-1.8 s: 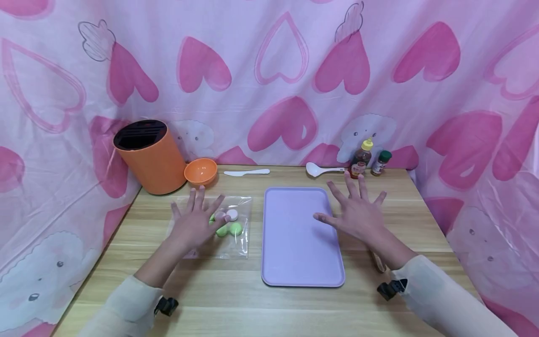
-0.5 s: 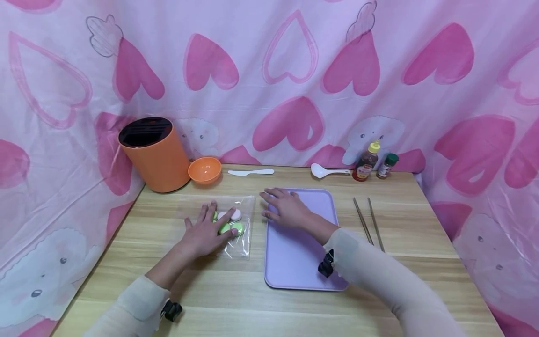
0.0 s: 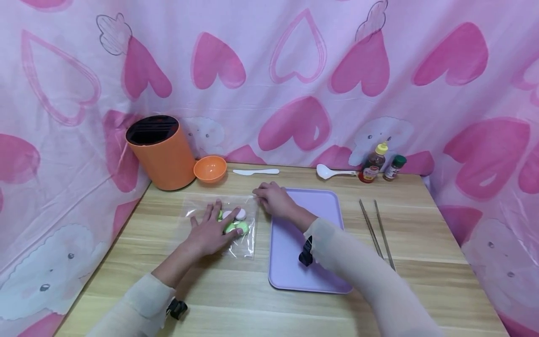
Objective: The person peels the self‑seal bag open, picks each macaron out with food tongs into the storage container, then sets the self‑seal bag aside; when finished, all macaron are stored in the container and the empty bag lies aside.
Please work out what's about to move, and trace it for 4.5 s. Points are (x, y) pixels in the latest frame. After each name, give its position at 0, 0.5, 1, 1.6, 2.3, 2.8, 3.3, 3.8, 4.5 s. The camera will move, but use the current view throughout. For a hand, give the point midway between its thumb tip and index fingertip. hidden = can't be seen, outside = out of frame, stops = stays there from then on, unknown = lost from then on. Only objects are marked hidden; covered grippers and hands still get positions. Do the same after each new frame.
right hand: (256, 197) (257, 199) (256, 197) (256, 197) (263, 199) (262, 202) (252, 214) (265, 214) (255, 231)

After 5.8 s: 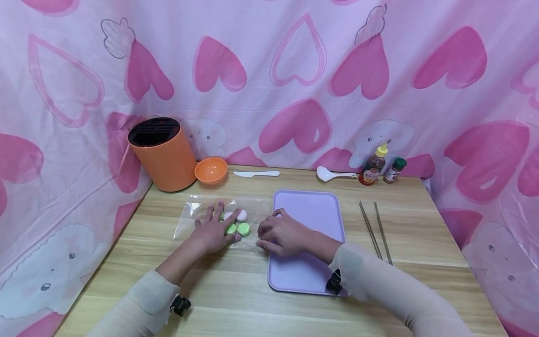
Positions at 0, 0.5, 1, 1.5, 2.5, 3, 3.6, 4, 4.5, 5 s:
right hand: (261, 248) (259, 247) (262, 254) (258, 230) (258, 231) (259, 229) (305, 212) (340, 215) (378, 239) (380, 239)

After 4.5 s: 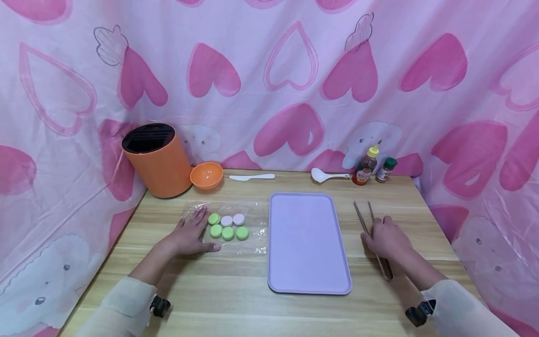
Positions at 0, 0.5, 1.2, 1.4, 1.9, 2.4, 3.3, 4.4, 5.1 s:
metal food tongs: (373, 239) (374, 239) (331, 216) (308, 219) (279, 227) (268, 229) (281, 223) (314, 212) (299, 212)
green macaron: (242, 233) (242, 233) (242, 233) (242, 233) (242, 233) (242, 233) (251, 224) (280, 205) (279, 205)
right hand: (373, 237) (374, 236) (333, 219) (314, 224) (291, 232) (281, 235) (290, 229) (315, 217) (301, 217)

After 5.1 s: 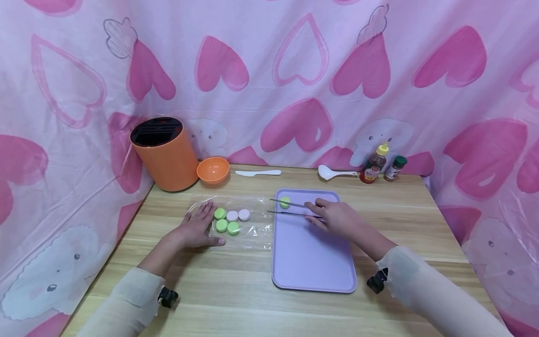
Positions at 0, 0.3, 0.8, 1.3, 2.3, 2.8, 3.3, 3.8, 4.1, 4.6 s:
metal food tongs: (309, 212) (293, 215) (281, 216) (281, 216) (315, 208) (334, 209) (334, 210) (334, 210) (329, 209) (303, 212)
pink macaron: (244, 214) (244, 214) (244, 214) (245, 214) (278, 201) (297, 200) stops
right hand: (307, 214) (292, 220) (279, 220) (280, 220) (314, 211) (334, 212) (333, 214) (334, 213) (328, 212) (303, 217)

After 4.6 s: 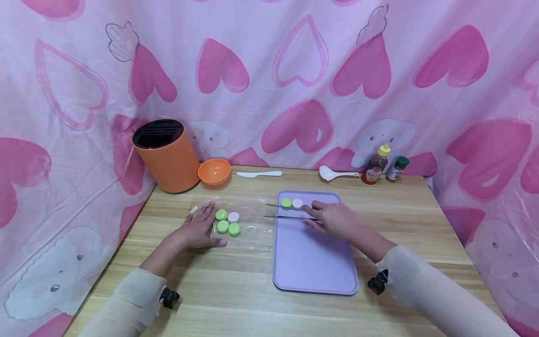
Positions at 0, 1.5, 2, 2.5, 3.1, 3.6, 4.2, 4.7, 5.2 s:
metal food tongs: (304, 213) (274, 228) (287, 222) (307, 216) (336, 210) (347, 214) (346, 214) (340, 211) (310, 214)
green macaron: (234, 228) (235, 228) (249, 219) (269, 209) (298, 198) (310, 201) stops
right hand: (304, 218) (274, 232) (287, 225) (306, 218) (338, 214) (349, 217) (348, 219) (341, 215) (310, 219)

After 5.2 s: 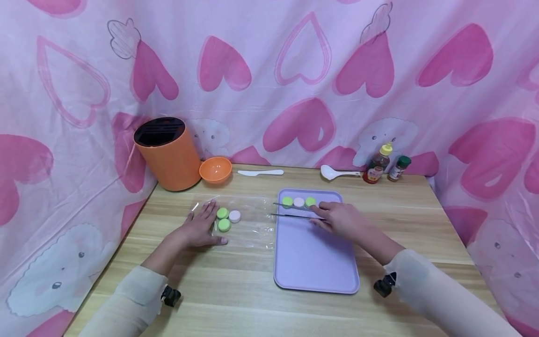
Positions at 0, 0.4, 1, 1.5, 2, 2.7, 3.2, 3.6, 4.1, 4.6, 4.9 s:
metal food tongs: (312, 213) (292, 216) (274, 217) (272, 217) (275, 216) (306, 213) (333, 211) (352, 211) (359, 215) stops
pink macaron: (235, 215) (235, 215) (235, 215) (234, 215) (237, 213) (267, 206) (294, 200) (314, 198) (322, 200) stops
right hand: (312, 218) (291, 220) (274, 221) (271, 221) (275, 219) (306, 216) (334, 216) (354, 216) (363, 220) stops

